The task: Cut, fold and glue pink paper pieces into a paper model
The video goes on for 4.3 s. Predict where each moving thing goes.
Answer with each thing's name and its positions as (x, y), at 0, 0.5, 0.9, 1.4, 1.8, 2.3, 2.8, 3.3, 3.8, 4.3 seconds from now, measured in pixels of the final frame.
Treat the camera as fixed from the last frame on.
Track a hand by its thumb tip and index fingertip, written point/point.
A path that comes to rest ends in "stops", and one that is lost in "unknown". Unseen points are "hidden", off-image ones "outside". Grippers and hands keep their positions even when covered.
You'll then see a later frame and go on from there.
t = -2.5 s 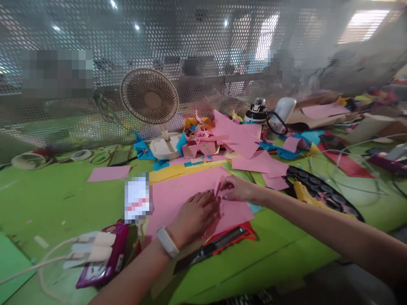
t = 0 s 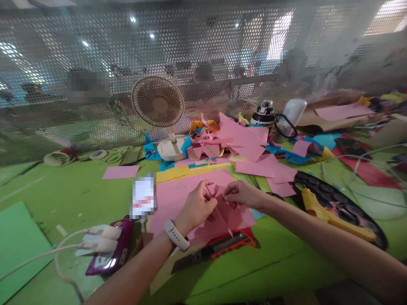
left hand: (213, 200)/(214, 184) (220, 218)/(223, 206) (221, 218)/(223, 209) (220, 216)/(223, 205) (221, 212)/(224, 200) (224, 212)/(226, 200) (225, 211)/(225, 198) (225, 213)/(226, 198) stops
right hand: (224, 199)/(224, 199) (229, 198)/(227, 197) (232, 198)/(227, 201) (230, 199)/(231, 202) (233, 202)/(229, 203) (233, 198)/(229, 198) (233, 197)/(229, 198) (233, 200)/(232, 202) (236, 200)/(232, 203) (236, 199)/(232, 201)

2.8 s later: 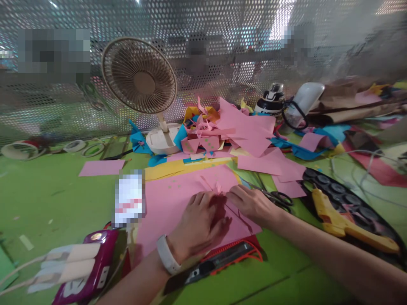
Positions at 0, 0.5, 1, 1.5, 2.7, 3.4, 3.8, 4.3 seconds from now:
left hand: (227, 219)/(227, 202) (227, 221)/(227, 202) (228, 221)/(229, 203) (229, 222)/(229, 200) (230, 224)/(226, 205) (231, 227)/(226, 206) (223, 193)/(214, 208) (231, 195)/(220, 211)
right hand: (235, 199)/(231, 200) (235, 203)/(234, 205) (238, 204)/(234, 206) (239, 202)/(234, 203) (233, 201)/(237, 207) (231, 203)/(236, 208) (232, 203)/(237, 208) (232, 203)/(235, 204)

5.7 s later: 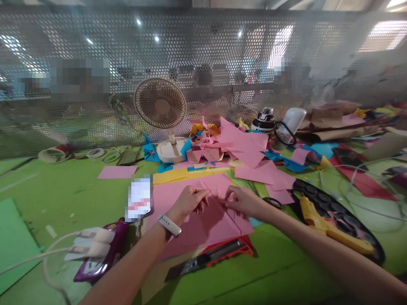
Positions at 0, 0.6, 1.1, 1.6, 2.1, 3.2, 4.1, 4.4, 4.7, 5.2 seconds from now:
folded pink paper model: (217, 198) (217, 195) (210, 204) (217, 202) (215, 202) (207, 191) (209, 202) (205, 200) (207, 204) (208, 207)
left hand: (211, 190)/(208, 205) (212, 189)/(216, 199) (217, 196)/(222, 206) (217, 208)/(217, 208) (214, 202)/(216, 199) (187, 180)/(192, 173) (206, 193)/(207, 201) (200, 188)/(198, 200) (205, 193)/(204, 205) (211, 198)/(206, 213)
right hand: (226, 204)/(228, 201) (226, 196)/(225, 199) (230, 190)/(230, 190) (225, 200)/(229, 208) (226, 197)/(231, 206) (231, 191)/(232, 202) (223, 202)/(224, 215) (220, 207)/(220, 223) (225, 210)/(218, 201) (221, 223)/(217, 222)

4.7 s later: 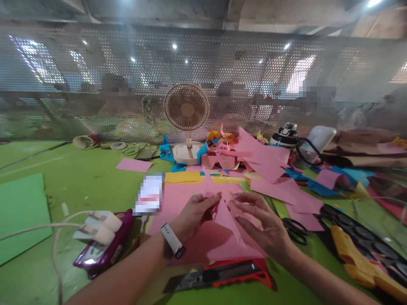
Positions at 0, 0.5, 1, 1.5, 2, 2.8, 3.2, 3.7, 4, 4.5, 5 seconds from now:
left hand: (221, 195)/(217, 208) (228, 202)/(219, 218) (227, 199)/(226, 220) (229, 202)/(231, 221) (237, 213)/(240, 214) (237, 214)/(238, 214) (234, 212)/(233, 224) (227, 203)/(226, 219) (226, 203)/(226, 215) (223, 203)/(221, 215) (224, 200)/(219, 216)
right hand: (241, 219)/(235, 206) (235, 233)/(231, 231) (235, 216)/(234, 227) (237, 216)/(238, 227) (239, 213)/(241, 226) (238, 215)/(239, 224) (236, 218)/(237, 230) (237, 211)/(235, 217) (233, 209)/(232, 224) (228, 212)/(231, 226) (226, 213)/(231, 227)

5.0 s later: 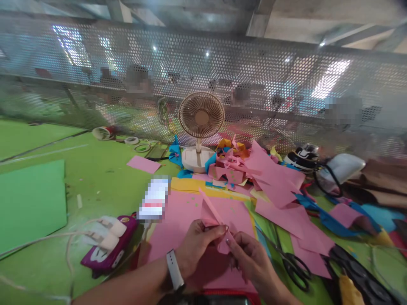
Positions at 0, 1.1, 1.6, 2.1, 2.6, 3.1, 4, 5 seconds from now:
folded pink paper model: (221, 228) (224, 233) (232, 262) (226, 218) (227, 222) (225, 221) (233, 234) (233, 227)
left hand: (228, 227)/(221, 243) (233, 232)/(235, 244) (235, 286)/(233, 279) (219, 213)/(223, 221) (215, 207)/(216, 212) (219, 212)/(223, 218) (229, 225)/(232, 234) (233, 233)/(236, 238)
right hand: (229, 239)/(231, 253) (235, 249)/(237, 272) (239, 250)/(245, 269) (243, 232)/(233, 238) (237, 243)/(238, 254) (237, 245)/(235, 255) (234, 262)/(230, 262) (235, 246)/(235, 257)

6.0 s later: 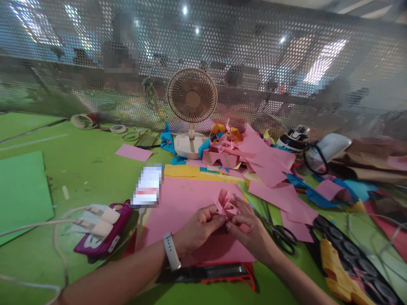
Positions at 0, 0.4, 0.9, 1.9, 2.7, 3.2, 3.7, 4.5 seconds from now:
left hand: (228, 218)/(231, 220) (229, 217)/(229, 223) (220, 206)/(220, 213) (223, 208)/(225, 213) (230, 214)/(230, 220) (228, 215)/(222, 222) (228, 215)/(222, 219) (215, 199)/(215, 188)
right hand: (229, 224)/(230, 232) (227, 223)/(230, 232) (240, 212)/(237, 210) (230, 216)/(229, 224) (229, 219)/(226, 229) (241, 213)/(237, 235) (234, 213)/(233, 224) (235, 208)/(235, 222)

